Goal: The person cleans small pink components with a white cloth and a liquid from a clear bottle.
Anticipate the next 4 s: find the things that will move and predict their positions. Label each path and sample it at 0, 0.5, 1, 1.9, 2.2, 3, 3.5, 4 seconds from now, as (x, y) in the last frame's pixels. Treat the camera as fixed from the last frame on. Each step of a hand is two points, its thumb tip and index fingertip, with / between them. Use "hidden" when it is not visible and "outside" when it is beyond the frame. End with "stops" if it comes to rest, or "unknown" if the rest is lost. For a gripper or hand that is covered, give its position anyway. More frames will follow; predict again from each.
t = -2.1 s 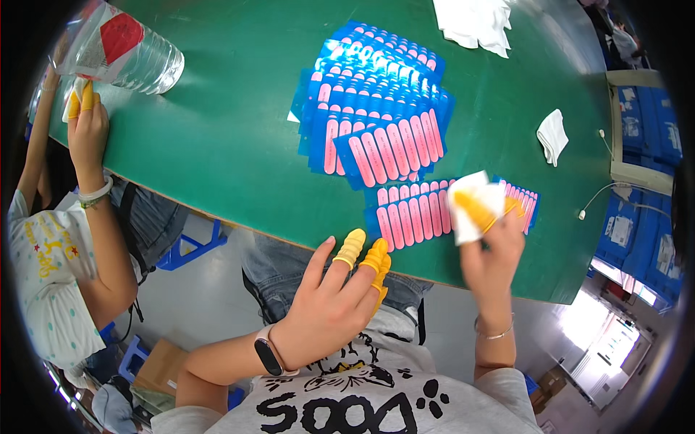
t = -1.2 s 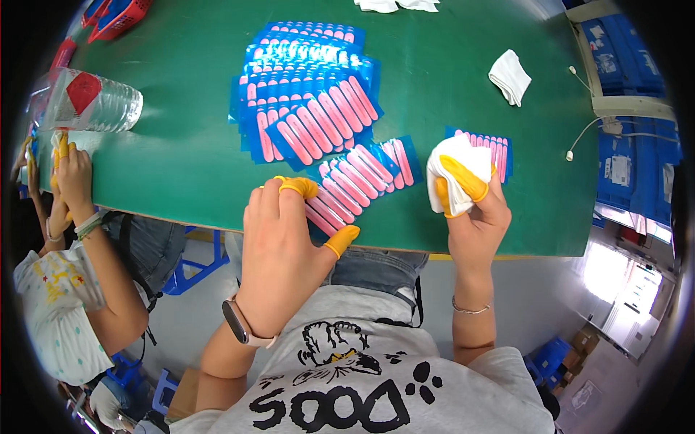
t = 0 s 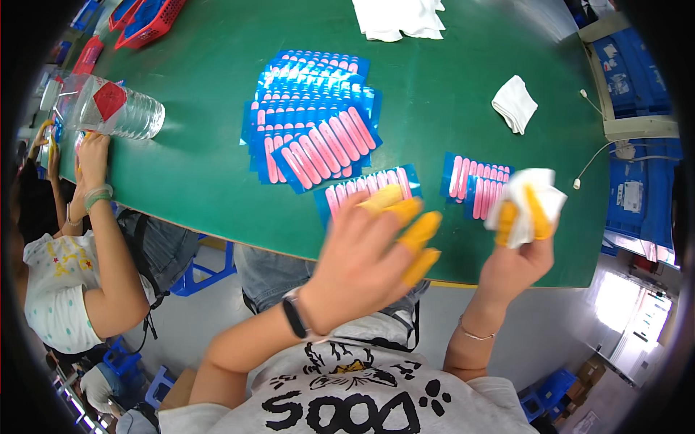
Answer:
white wiping cloth: (527, 204) (408, 201) (429, 201) (441, 193) (437, 194) (447, 190) (443, 218) (461, 235)
blue sheet of pink strips: (367, 190) (378, 229) (386, 226) (390, 220) (389, 220) (392, 219) (388, 220) (400, 249)
left hand: (423, 258)/(433, 223) (361, 295)/(354, 270) (359, 292)/(361, 265) (359, 289)/(363, 271) (359, 288)/(362, 271) (357, 288)/(361, 269) (374, 287)/(370, 257) (362, 289)/(362, 253)
right hand: (505, 209)/(520, 189) (404, 238)/(399, 231) (424, 229)/(412, 203) (425, 231)/(420, 215) (422, 225)/(414, 204) (438, 216)/(428, 201) (428, 236)/(423, 216) (439, 254)/(445, 230)

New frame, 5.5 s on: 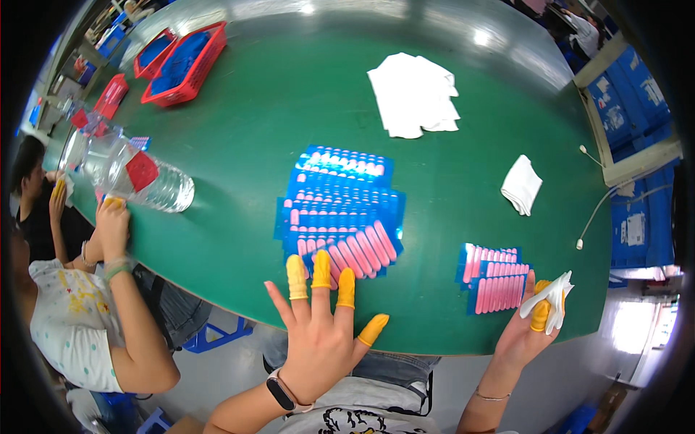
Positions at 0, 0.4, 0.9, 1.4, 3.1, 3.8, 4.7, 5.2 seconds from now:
white wiping cloth: (551, 301) (377, 329) (390, 336) (404, 303) (424, 320) (417, 310) (427, 316) (410, 299)
blue sheet of pink strips: (356, 255) (394, 307) (391, 318) (385, 320) (404, 314) (394, 306) stops
left hand: (385, 328)/(357, 284) (380, 380)/(370, 348) (374, 379)/(372, 357) (373, 371)/(378, 349) (361, 353)/(384, 340) (374, 341)/(377, 328) (373, 345)/(372, 332) (374, 344)/(380, 331)
right hand: (545, 311)/(552, 284) (396, 341)/(388, 332) (409, 336)/(406, 336) (414, 317)/(398, 306) (420, 338)/(423, 325) (415, 326)/(415, 310) (424, 332)/(418, 314) (413, 317)/(411, 307)

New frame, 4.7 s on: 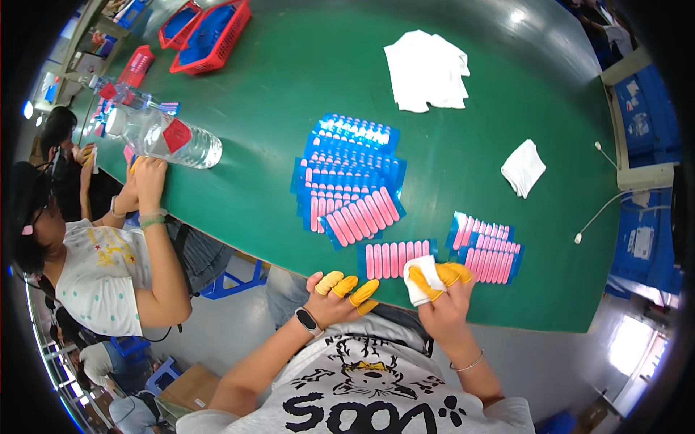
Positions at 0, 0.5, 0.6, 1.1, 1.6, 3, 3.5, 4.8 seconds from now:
white wiping cloth: (422, 279) (409, 260) (391, 267) (402, 277) (394, 271) (422, 234) (408, 256) (483, 263)
blue sheet of pink strips: (395, 259) (399, 263) (412, 255) (407, 254) (403, 254) (393, 254) (390, 260) (396, 295)
left hand: (374, 300)/(374, 286) (375, 298)/(381, 286) (373, 297)/(380, 288) (373, 293)/(384, 284) (371, 290)/(383, 286) (372, 287)/(386, 283) (376, 298)/(382, 286) (396, 320)/(395, 272)
right hand: (418, 293)/(414, 275) (410, 277)/(409, 268) (403, 281)/(404, 278) (418, 285)/(407, 265) (411, 271)/(402, 261) (427, 252)/(424, 246) (425, 263)/(410, 249) (494, 272)/(476, 248)

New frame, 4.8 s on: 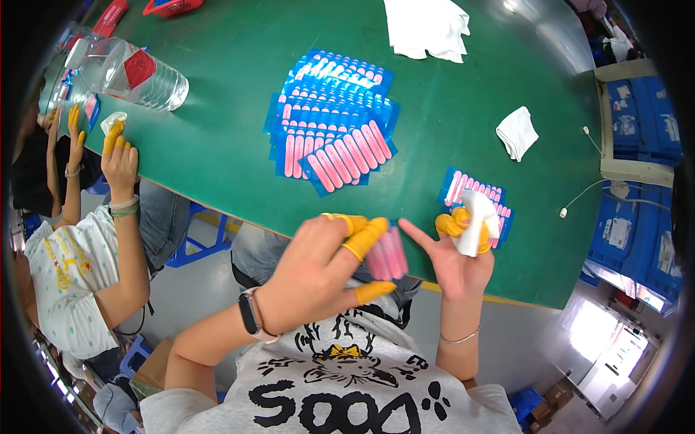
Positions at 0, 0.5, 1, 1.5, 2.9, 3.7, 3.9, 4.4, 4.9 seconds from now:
white wiping cloth: (478, 221) (559, 249) (535, 221) (359, 233) (389, 222) (405, 221) (455, 182) (448, 220) (415, 222)
blue sheet of pink strips: (383, 254) (480, 225) (466, 220) (466, 220) (466, 220) (466, 220) hidden hidden hidden
blue sheet of pink strips: (349, 156) (349, 156) (363, 209) (372, 220) (356, 223) (362, 219) (363, 218) (364, 237) (366, 245)
left hand: (380, 283)/(384, 225) (455, 252)/(478, 212) (348, 277)/(347, 231) (339, 284)/(341, 256) (336, 273)/(335, 263) (338, 270)/(339, 258) (344, 277)/(345, 256) (345, 269)/(342, 230) (346, 273)/(340, 233)
right hand: (490, 233)/(469, 205) (557, 258)/(566, 239) (527, 232)/(535, 207) (375, 236)/(377, 234) (399, 238)/(382, 220) (420, 215)/(418, 199) (442, 196)/(441, 177) (435, 228)/(437, 207) (409, 236)/(403, 219)

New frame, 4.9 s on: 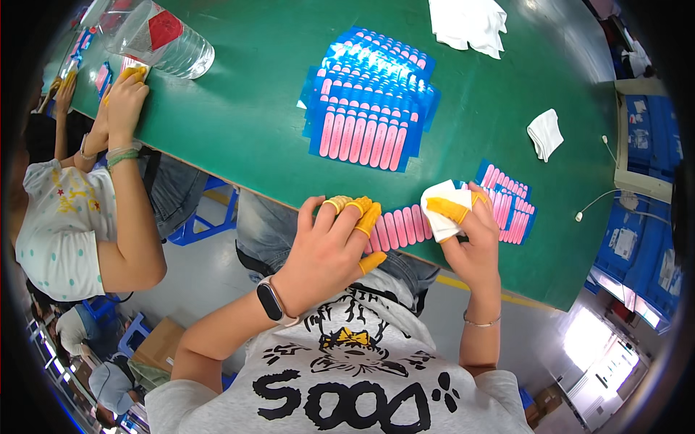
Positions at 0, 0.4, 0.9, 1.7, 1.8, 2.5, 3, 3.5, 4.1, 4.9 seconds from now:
white wiping cloth: (446, 209) (472, 211) (542, 230) (458, 185) (428, 190) (399, 176) (441, 183) (418, 201) (419, 170) (415, 178)
blue sheet of pink strips: (400, 228) (408, 223) (509, 210) (501, 207) stops
blue sheet of pink strips: (363, 141) (363, 141) (363, 141) (374, 167) (371, 189) (367, 204) (389, 198) (388, 194) (389, 195) (390, 200)
blue sheet of pink strips: hidden hidden hidden (364, 133) (364, 133) (364, 133) (364, 133) (364, 133) (373, 128) (381, 132)
left hand: (373, 256)/(371, 214) (399, 257)/(407, 232) (480, 231)/(506, 202) (366, 219)/(361, 183) (367, 244)/(361, 209) (352, 257)/(346, 235) (367, 258)/(361, 237) (371, 253)/(367, 235) (363, 254)/(357, 243) (356, 258)/(360, 230)
right hand: (438, 223)/(435, 205) (456, 223)/(458, 201) (542, 244)/(543, 215) (438, 192)/(448, 175) (411, 203)/(414, 182) (395, 200)/(387, 178) (427, 205)/(432, 187) (428, 211)/(429, 196) (409, 196)/(410, 189) (414, 206)/(415, 200)

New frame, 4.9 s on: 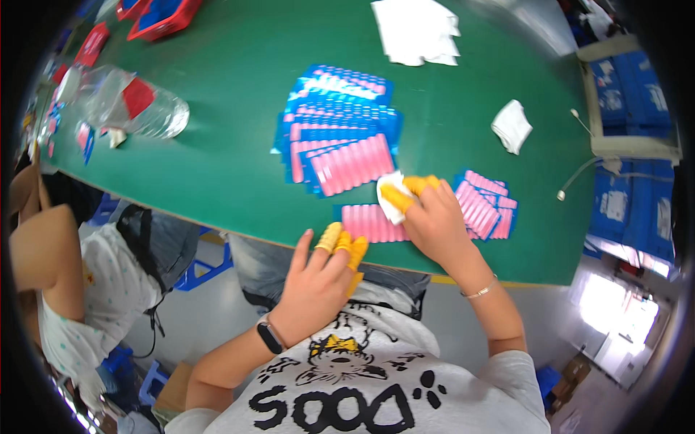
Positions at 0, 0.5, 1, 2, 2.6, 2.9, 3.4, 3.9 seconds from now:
white wiping cloth: (394, 197) (401, 207) (403, 217) (449, 219) (461, 271) (490, 277) (505, 265) (560, 243)
blue sheet of pink strips: (375, 222) (368, 217) (374, 221) (387, 229) (412, 255) (451, 258) (473, 249) (488, 221)
left hand: (353, 280)/(352, 254) (350, 277)/(349, 254) (358, 277)/(358, 250) (359, 265)/(368, 233) (415, 289)/(432, 241) (451, 293)/(478, 249) (482, 281)/(505, 234) (461, 244)/(478, 211)
right hand: (398, 224)/(398, 218) (408, 225)/(407, 218) (420, 224)/(408, 210) (436, 232)/(436, 216) (425, 266)/(422, 247) (498, 278)/(493, 258) (512, 264)/(515, 242) (560, 255)/(571, 231)

